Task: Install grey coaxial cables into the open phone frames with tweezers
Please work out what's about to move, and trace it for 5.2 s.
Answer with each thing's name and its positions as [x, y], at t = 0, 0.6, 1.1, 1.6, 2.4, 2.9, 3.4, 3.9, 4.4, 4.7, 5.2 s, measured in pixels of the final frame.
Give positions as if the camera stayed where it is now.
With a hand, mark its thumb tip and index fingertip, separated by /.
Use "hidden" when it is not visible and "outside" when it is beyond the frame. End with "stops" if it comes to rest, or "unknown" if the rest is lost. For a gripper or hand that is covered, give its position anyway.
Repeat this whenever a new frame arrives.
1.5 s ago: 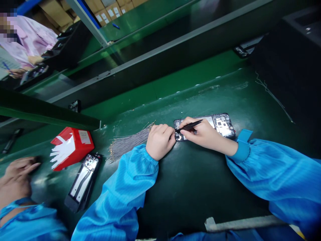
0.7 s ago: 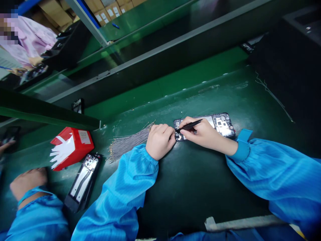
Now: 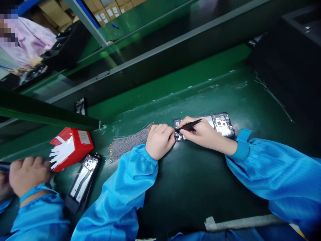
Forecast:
black tweezers: [189, 125] [189, 125] [189, 125] [189, 125] [184, 133] [245, 110] [236, 139] [234, 136] [231, 138] [230, 142] [232, 133]
open phone frame: [204, 127] [204, 127] [204, 127] [204, 127] [204, 127] [204, 127] [186, 127] stops
left hand: [173, 133]/[172, 135] [173, 133]/[172, 136] [173, 133]/[173, 136] [173, 133]/[172, 135] [173, 133]/[171, 135] [181, 148]/[182, 147] [191, 145]/[188, 146] [194, 140]/[192, 142] stops
right hand: [182, 130]/[179, 131] [182, 130]/[180, 131] [182, 130]/[180, 131] [182, 130]/[180, 130] [179, 134]/[178, 136] [235, 115]/[236, 119] [221, 140]/[218, 137] [218, 139]/[214, 138] [217, 142]/[212, 139] [217, 144]/[211, 142] [217, 136]/[209, 133]

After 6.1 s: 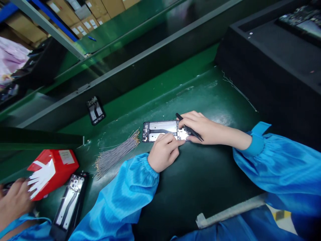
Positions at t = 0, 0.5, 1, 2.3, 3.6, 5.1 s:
black tweezers: [190, 129] [184, 129] [187, 126] [185, 126] [183, 126] [178, 127]
left hand: [178, 145]/[185, 143] [178, 146]/[184, 142] [171, 144]/[181, 143] [169, 144]/[179, 142] [168, 144]/[175, 145] [168, 137]/[169, 140]
right hand: [188, 136]/[180, 129] [186, 137]/[179, 130] [187, 137]/[179, 128] [185, 138]/[179, 128] [178, 139]/[177, 127] [177, 138]/[174, 128]

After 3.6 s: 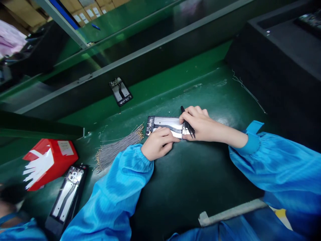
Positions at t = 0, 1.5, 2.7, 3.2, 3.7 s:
black tweezers: [188, 123] [184, 124] [186, 124] [184, 127] [194, 87]
open phone frame: [170, 128] [169, 128] [171, 129] [170, 128] [180, 82]
left hand: [172, 141]/[180, 142] [172, 134]/[174, 137] unknown
right hand: [183, 136]/[182, 124] [181, 135]/[179, 125] [178, 129]/[180, 123] [178, 141]/[178, 127] [184, 94]/[189, 84]

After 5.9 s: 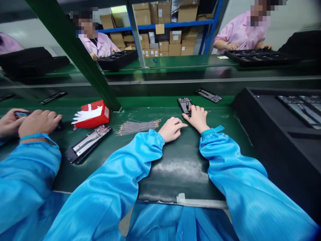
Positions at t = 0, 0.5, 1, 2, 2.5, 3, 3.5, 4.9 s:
black tweezers: [190, 112] [191, 115] [184, 125] hidden hidden [182, 132] [177, 133] [186, 142]
open phone frame: [185, 106] [188, 113] [191, 121] [182, 118] [184, 122] [185, 126] [184, 127] [192, 139]
left hand: [180, 129]/[188, 126] [175, 128]/[178, 121] [180, 129]/[181, 114] [177, 134]/[177, 120] unknown
right hand: [184, 115]/[189, 111] [184, 119]/[192, 113] [181, 126]/[181, 123] unknown

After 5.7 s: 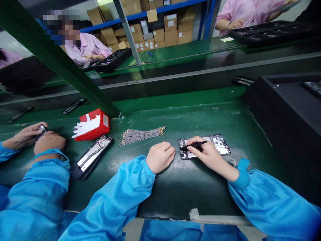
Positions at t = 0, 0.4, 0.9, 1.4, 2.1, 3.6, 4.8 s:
black tweezers: [195, 145] [195, 145] [196, 145] [196, 145] [194, 151] [220, 155] [218, 156]
open phone frame: [204, 147] [204, 147] [204, 147] [204, 147] [204, 147] [178, 154] [178, 154]
left hand: [175, 151]/[172, 154] [175, 153]/[172, 155] [176, 153]/[172, 156] [175, 153]/[171, 156] [176, 153]/[172, 156] [188, 167]/[188, 165] [186, 166]/[184, 168]
right hand: [189, 146]/[187, 146] [189, 147]/[187, 148] [189, 146]/[188, 147] [189, 146]/[188, 147] [186, 152]/[185, 152] [212, 158]/[211, 156] [210, 160]/[208, 157]

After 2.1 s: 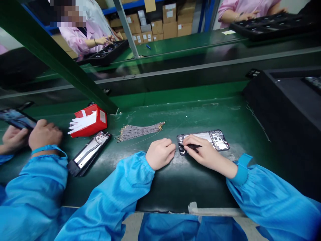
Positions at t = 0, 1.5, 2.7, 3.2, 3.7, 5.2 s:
black tweezers: [193, 147] [219, 150] [217, 151] [216, 158] [201, 145] [193, 143]
open phone frame: [203, 143] [177, 150] [177, 150] [177, 150] stops
left hand: [175, 149]/[171, 152] [187, 162]/[187, 161] [185, 161]/[183, 164] [187, 160]/[185, 161] [187, 156]/[190, 155] [185, 163]/[193, 162]
right hand: [186, 147]/[184, 148] [211, 153]/[210, 152] [209, 155]/[207, 153] [209, 161]/[206, 160] [201, 151]/[194, 146] [197, 156]/[189, 145]

